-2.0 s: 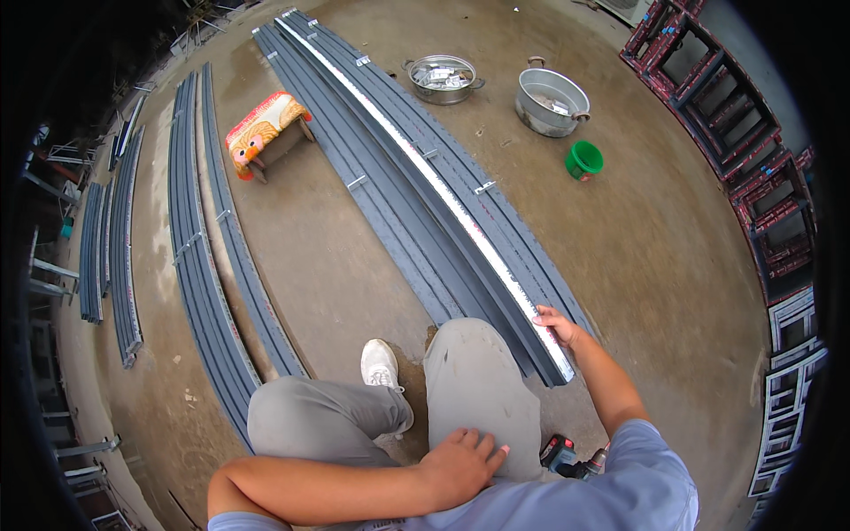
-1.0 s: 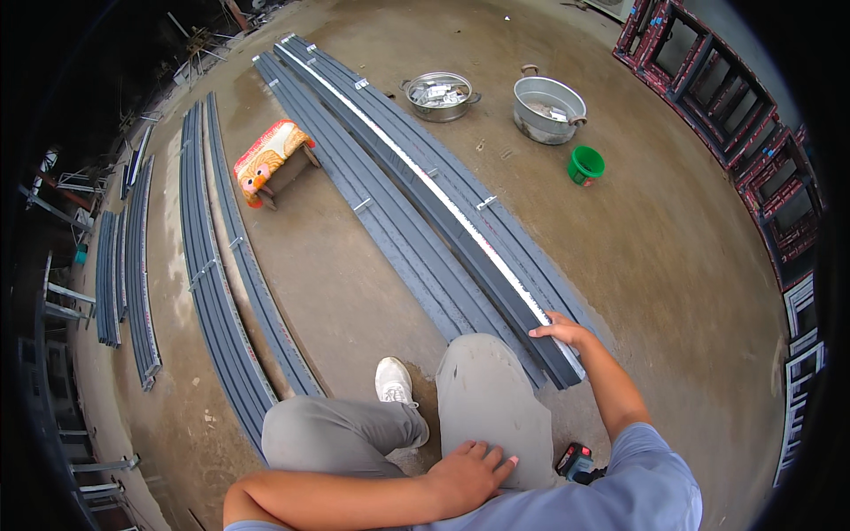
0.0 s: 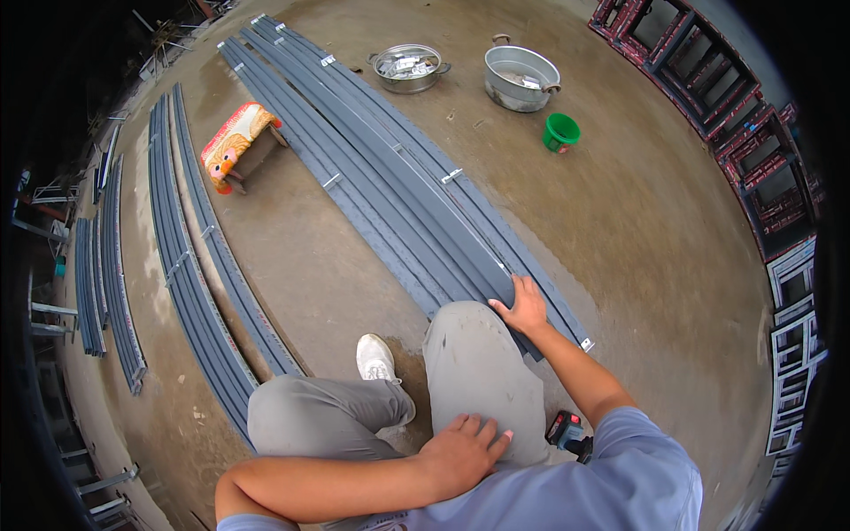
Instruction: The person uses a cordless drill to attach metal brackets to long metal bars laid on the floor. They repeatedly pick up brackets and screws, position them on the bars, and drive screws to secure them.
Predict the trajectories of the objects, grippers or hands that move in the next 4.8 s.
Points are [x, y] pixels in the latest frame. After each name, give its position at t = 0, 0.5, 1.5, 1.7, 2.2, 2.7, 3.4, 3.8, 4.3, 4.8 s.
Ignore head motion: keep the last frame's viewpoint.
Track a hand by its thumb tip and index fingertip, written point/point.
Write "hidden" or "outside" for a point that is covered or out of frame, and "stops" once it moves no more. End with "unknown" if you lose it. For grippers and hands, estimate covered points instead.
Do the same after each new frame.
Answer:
left hand: [492, 468]/[505, 434] [491, 470]/[507, 436] [486, 466]/[507, 434] [484, 464]/[506, 433] [483, 458]/[509, 432] [479, 461]/[503, 435] [481, 469]/[497, 439] [467, 478]/[491, 445] [464, 473]/[487, 441] [464, 474]/[484, 441]
right hand: [493, 304]/[516, 278] [494, 307]/[514, 274] [507, 298]/[528, 266] [500, 304]/[520, 272] [499, 305]/[519, 275] [496, 307]/[514, 277] [489, 295]/[508, 275] [481, 282]/[501, 272] [479, 281]/[500, 270] [541, 264]/[551, 252]

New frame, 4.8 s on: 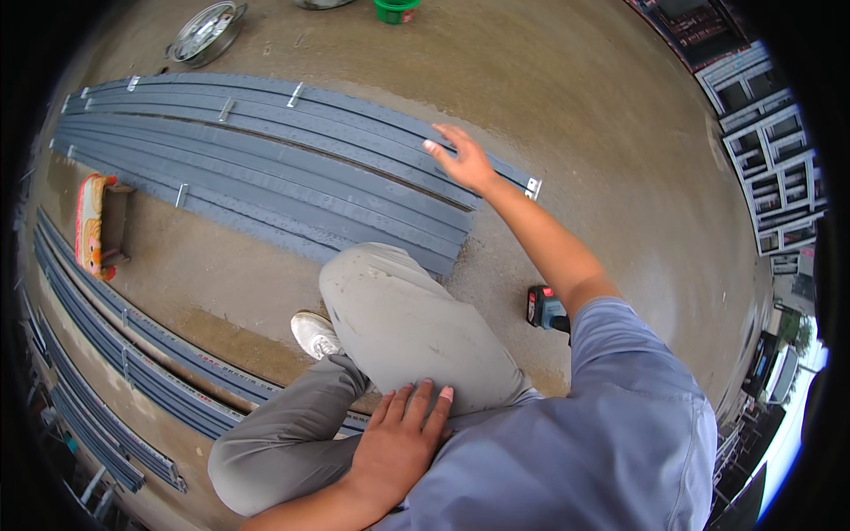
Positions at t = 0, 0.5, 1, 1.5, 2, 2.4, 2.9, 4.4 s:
cordless drill: [549, 311] [549, 311] [549, 311] [563, 314] [575, 312] [561, 315] stops
left hand: [444, 433]/[446, 392] [455, 425]/[457, 381] [477, 419]/[482, 373] [457, 432]/[462, 383] [456, 409]/[461, 363] [489, 447]/[478, 415] [417, 462]/[398, 436] outside/[311, 496]
right hand: [425, 150]/[434, 129] [391, 268]/[382, 233] [449, 252]/[448, 213] [569, 316]/[594, 307] [569, 318]/[586, 316] [566, 320]/[587, 318] [557, 340]/[598, 311] [564, 347]/[599, 321]

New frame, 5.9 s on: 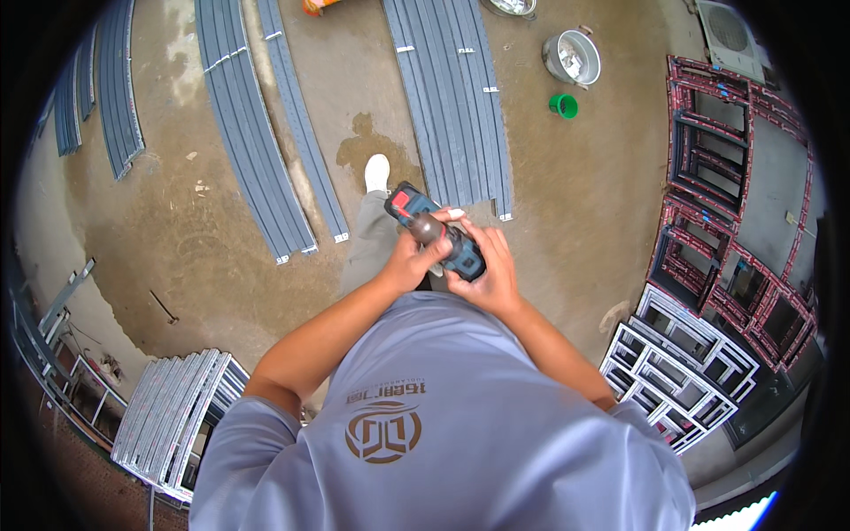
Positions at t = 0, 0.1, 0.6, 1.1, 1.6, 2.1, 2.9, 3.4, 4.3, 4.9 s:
cordless drill: [437, 235] [422, 231] [364, 172] [446, 33] [481, 33] [389, 65] [262, 82] [257, 32] [196, 66] [207, 80]
left hand: [448, 248]/[456, 218] [421, 221]/[434, 207] [310, 132]/[350, 127] outside outside outside outside outside [435, 7]/[464, 28] outside/[468, 15]
right hand: [454, 271]/[465, 222] [440, 264]/[446, 210] [401, 225]/[395, 133] [418, 68]/[415, 33] [467, 46]/[481, 31] [365, 66]/[391, 74] [268, 44]/[255, 87] outside/[243, 38] [205, 69]/[203, 75] [215, 71]/[211, 83]

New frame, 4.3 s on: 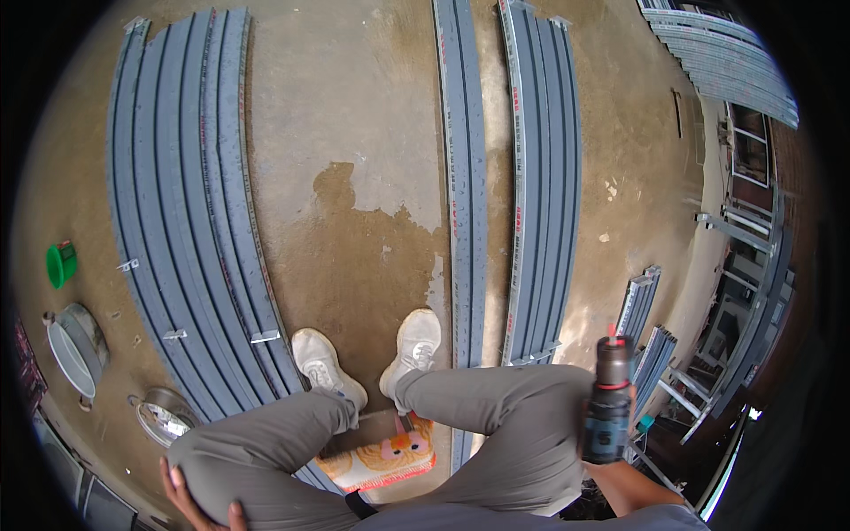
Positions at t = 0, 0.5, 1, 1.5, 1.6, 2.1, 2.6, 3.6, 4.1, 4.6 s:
cordless drill: [608, 405] [614, 383] [608, 360] [577, 413] [564, 445] [555, 517] [486, 316] [407, 335] stops
left hand: [241, 503]/[177, 464] [241, 506]/[184, 488] [241, 495]/[201, 488] [276, 511]/[233, 513] [290, 512]/[246, 513] [317, 528]/[271, 530] [300, 526]/outside [202, 451]/[199, 445] [193, 395]/[186, 388] [143, 439]/[131, 435]
right hand: [606, 400]/[606, 388] [596, 392]/[607, 375] [595, 355]/[616, 337] [580, 373]/[622, 358] [572, 397]/[616, 382] [566, 457]/[580, 455] [456, 311]/[466, 300] [500, 301]/[510, 276] [552, 339]/[559, 300] [446, 482]/[451, 422]

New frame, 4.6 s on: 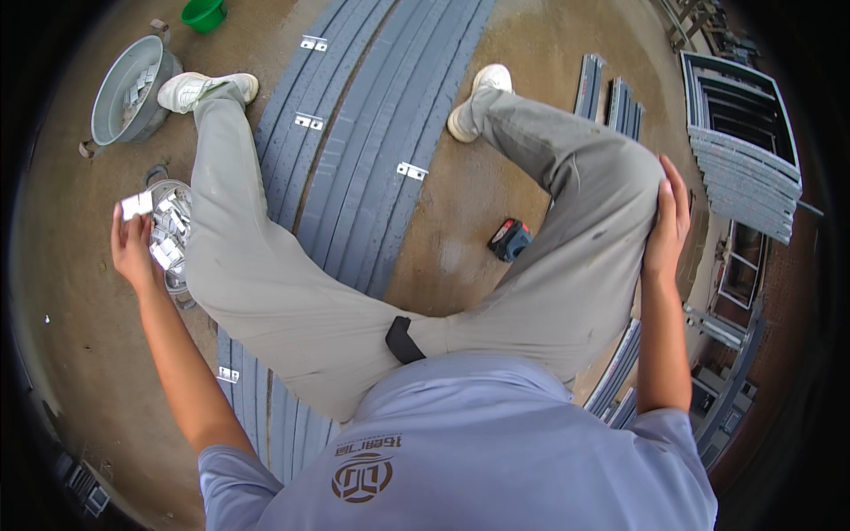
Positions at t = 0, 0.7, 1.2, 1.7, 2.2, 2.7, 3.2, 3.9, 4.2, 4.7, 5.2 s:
deep aluminum pot with brown handles: [134, 92] [134, 92] [134, 92] [134, 92] [134, 92] [134, 92] [134, 92] [134, 92] [134, 92] [132, 95] [138, 137]
small silver metal bracket: [137, 204] [320, 78] [335, 128] [345, 142] stops
left hand: [136, 217]/[122, 206] [312, 91]/[300, 62] [329, 131]/[323, 119] [336, 136]/[334, 134] [337, 142]/[330, 134] [331, 142]/[327, 129] [342, 138]/[343, 130] [286, 90]/[282, 81] [160, 105]/[147, 101] [150, 120]/[137, 119] [162, 170]/[157, 173]
right hand: [665, 181]/[659, 158] [640, 165]/[628, 138] [649, 177]/[635, 141] stops

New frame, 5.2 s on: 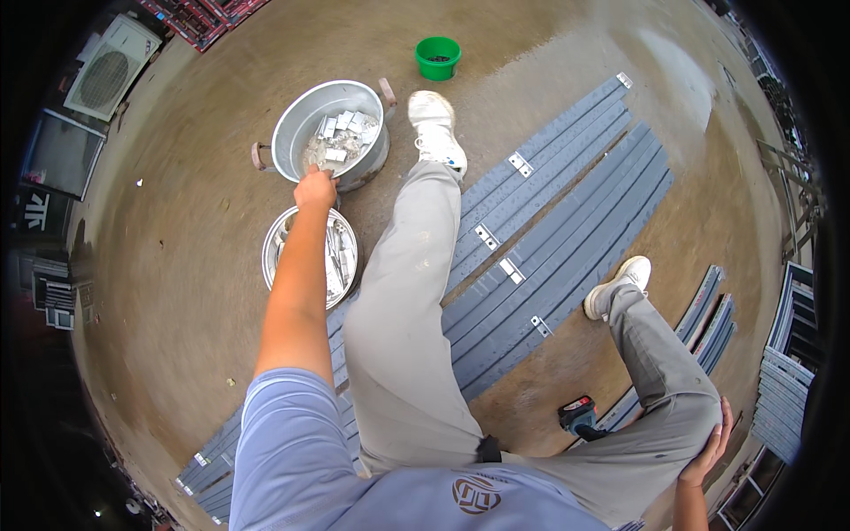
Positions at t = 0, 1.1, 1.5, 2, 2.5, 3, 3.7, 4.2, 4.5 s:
small silver metal bracket: hidden hidden [360, 147] [537, 258] [550, 290] [534, 298] stops
left hand: [337, 180]/[330, 178] [348, 155]/[346, 130] [349, 131]/[363, 132] [532, 263]/[531, 263] [534, 280]/[539, 274] [520, 284]/[532, 285] [518, 281]/[528, 284] [526, 254]/[531, 247] [519, 270]/[529, 263]
right hand: [720, 428]/[724, 402] [728, 421]/[733, 397] [717, 415]/[721, 389] [705, 410]/[711, 388] [709, 413]/[714, 387] [711, 419]/[717, 390] [712, 423]/[717, 394] [710, 419]/[717, 392] [706, 411]/[712, 388]

